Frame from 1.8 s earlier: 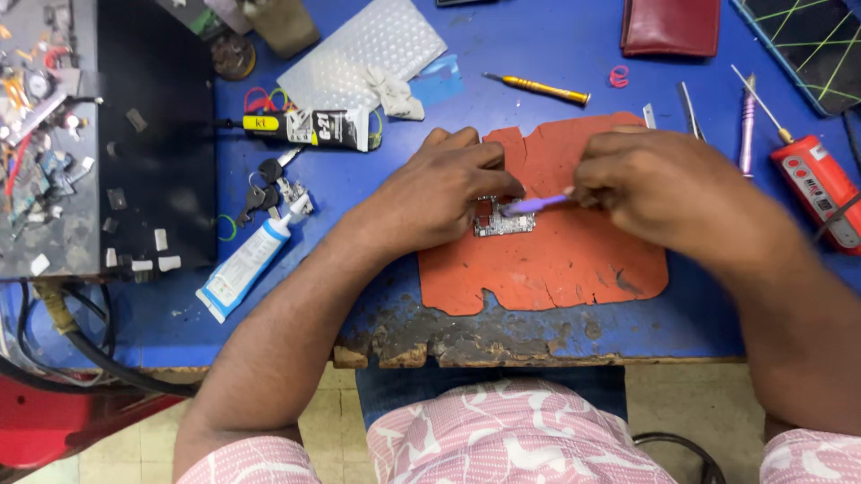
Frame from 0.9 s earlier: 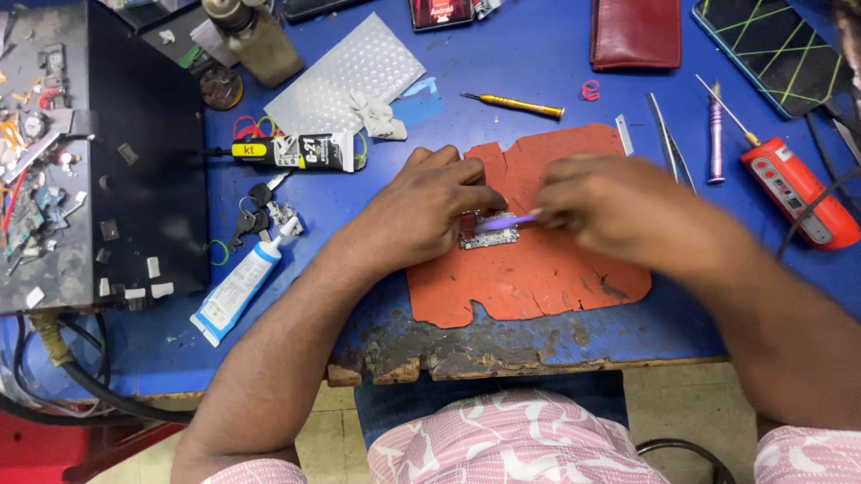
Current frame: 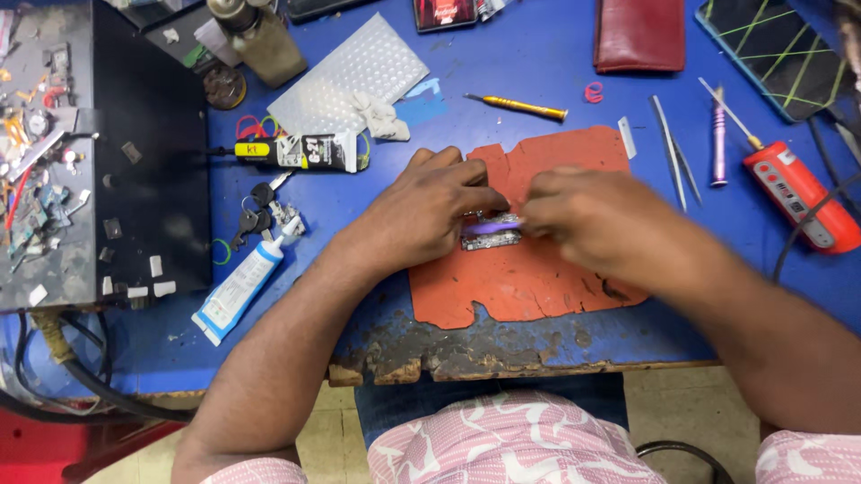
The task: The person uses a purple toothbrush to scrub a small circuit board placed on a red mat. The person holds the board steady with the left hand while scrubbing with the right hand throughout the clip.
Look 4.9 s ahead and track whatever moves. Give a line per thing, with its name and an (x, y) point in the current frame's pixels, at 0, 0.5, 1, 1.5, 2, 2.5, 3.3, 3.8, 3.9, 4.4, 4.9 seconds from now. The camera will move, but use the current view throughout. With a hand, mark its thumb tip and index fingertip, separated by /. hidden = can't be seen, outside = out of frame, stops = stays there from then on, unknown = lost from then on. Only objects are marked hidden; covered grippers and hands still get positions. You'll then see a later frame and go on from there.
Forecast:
purple toothbrush: (495, 226) (515, 223) (504, 223) (498, 221) (533, 223) (575, 187) (539, 196) (520, 210) (515, 218) (511, 210) (529, 203)
left hand: (460, 220)/(503, 208) (462, 224)/(498, 211) (460, 220)/(500, 208) (461, 220)/(501, 210) (462, 219)/(504, 209) (468, 224)/(503, 215) (437, 250)/(496, 217) (473, 267)/(462, 224) (473, 269)/(484, 209) (464, 266)/(492, 211) (463, 267)/(502, 211)
right hand: (562, 235)/(534, 230) (569, 225)/(545, 212) (563, 230)/(538, 221) (564, 230)/(529, 224) (595, 228)/(571, 217) (617, 179)/(601, 163) (569, 172)/(564, 157) (548, 194)/(553, 174) (538, 202)/(544, 179) (534, 194)/(546, 175) (550, 185)/(557, 166)

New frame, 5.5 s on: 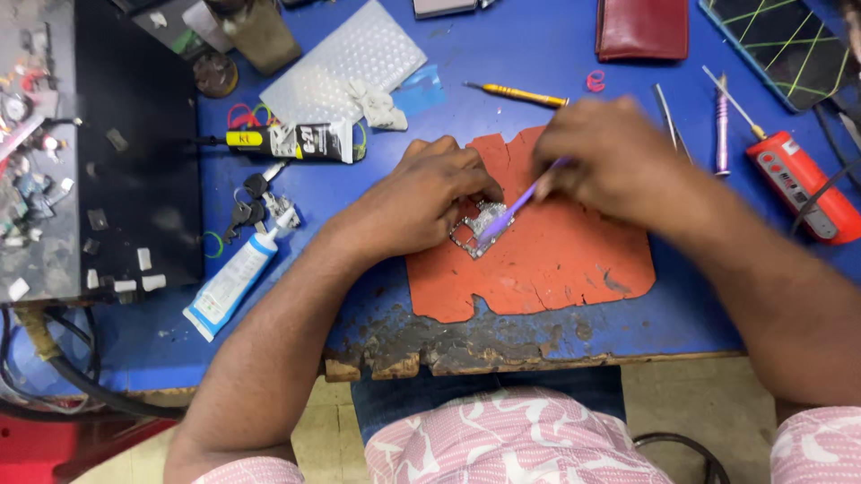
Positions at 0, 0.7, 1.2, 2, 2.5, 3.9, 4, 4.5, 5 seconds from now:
purple toothbrush: (519, 203) (521, 189) (516, 203) (495, 218) (525, 191) (511, 205) (518, 192) (513, 197) (494, 214)
right hand: (536, 192)/(539, 170) (553, 173)/(556, 154) (549, 178)/(542, 166) (538, 193)/(536, 179) (565, 171)/(557, 154) (557, 177)/(537, 171) (572, 163)/(554, 159) (554, 174)/(547, 162) (549, 190)/(534, 187)

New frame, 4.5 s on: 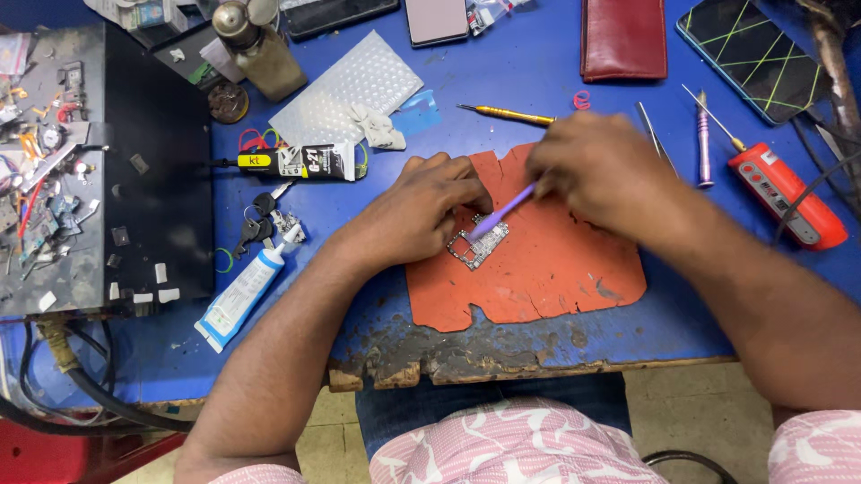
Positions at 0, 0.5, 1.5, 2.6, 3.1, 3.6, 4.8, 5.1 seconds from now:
purple toothbrush: (506, 210) (488, 226) (515, 199) (501, 234) (516, 212) (504, 212) (501, 219) (501, 219)
right hand: (544, 187)/(537, 176) (540, 203)/(525, 200) (550, 173)/(547, 169) (543, 206)/(526, 204) (558, 185)/(543, 174) (543, 190)/(529, 179) stops

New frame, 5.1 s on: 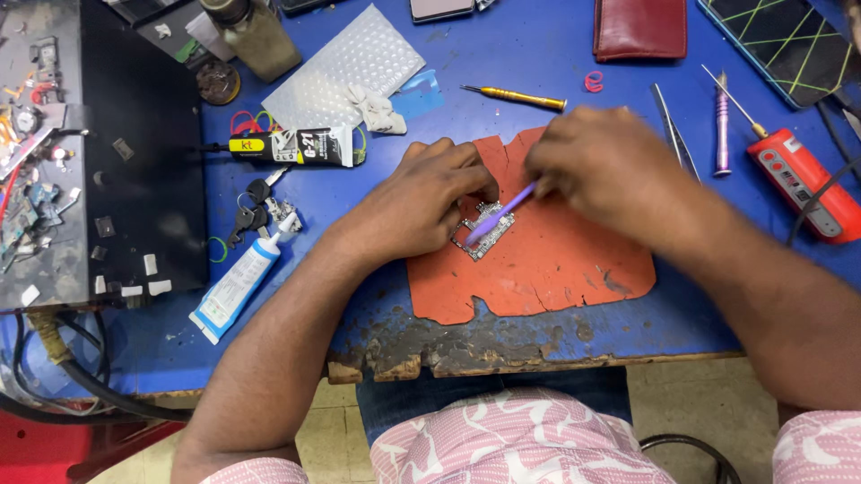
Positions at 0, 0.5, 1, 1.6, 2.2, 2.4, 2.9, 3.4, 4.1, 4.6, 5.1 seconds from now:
purple toothbrush: (506, 210) (505, 205) (523, 188) (523, 191) (521, 188) (504, 209) (495, 221) (516, 205) (500, 229) (517, 200) (520, 200)
right hand: (548, 181)/(535, 170) (555, 189)/(536, 178) (561, 162)/(558, 157) (572, 165)/(558, 157) (566, 156)/(559, 157) (547, 184)/(534, 175) (545, 196)/(529, 191) (572, 181)/(543, 167) (554, 201)/(529, 196) (572, 179)/(550, 163) (570, 175)/(552, 164)

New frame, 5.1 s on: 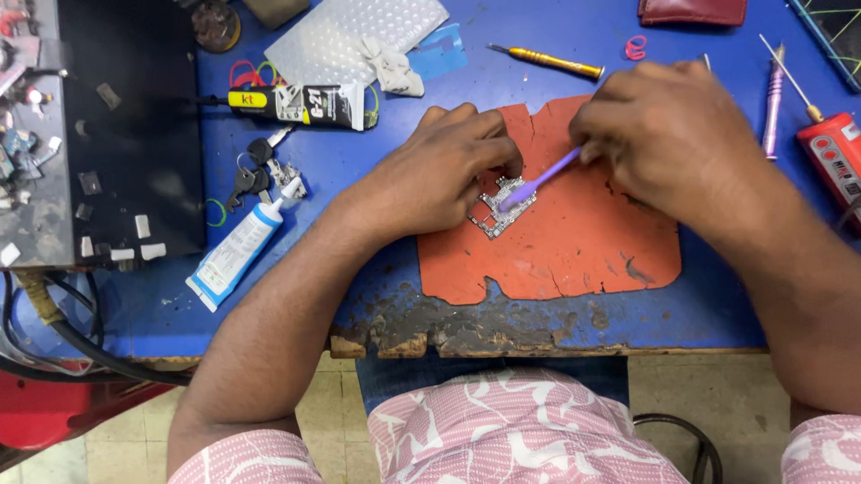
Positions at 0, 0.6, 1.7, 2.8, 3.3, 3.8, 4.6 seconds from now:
purple toothbrush: (545, 177) (543, 165) (538, 175) (513, 194) (539, 171) (537, 175) (515, 193)
right hand: (603, 153)/(584, 139) (606, 145)/(585, 134) (593, 156)/(576, 145) (574, 171)/(555, 162) (608, 154)/(578, 139) (596, 149)/(575, 138) (578, 170)/(559, 160)

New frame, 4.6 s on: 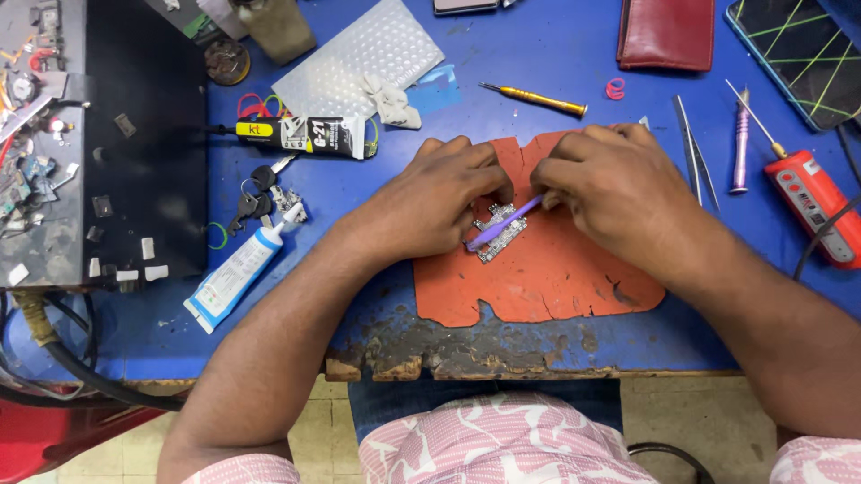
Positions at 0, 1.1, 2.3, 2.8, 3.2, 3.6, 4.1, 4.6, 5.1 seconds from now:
purple toothbrush: (509, 221) (542, 202) (536, 195) (506, 225) (527, 205) (536, 194) (517, 214) (525, 203) (536, 199)
right hand: (568, 200)/(549, 191) (587, 172)/(584, 169) (596, 178)/(576, 165) (563, 202)/(543, 195) (585, 184)/(562, 175) (596, 182)/(578, 172) (566, 192)/(555, 184) (578, 186)/(561, 173) (594, 183)/(575, 169)

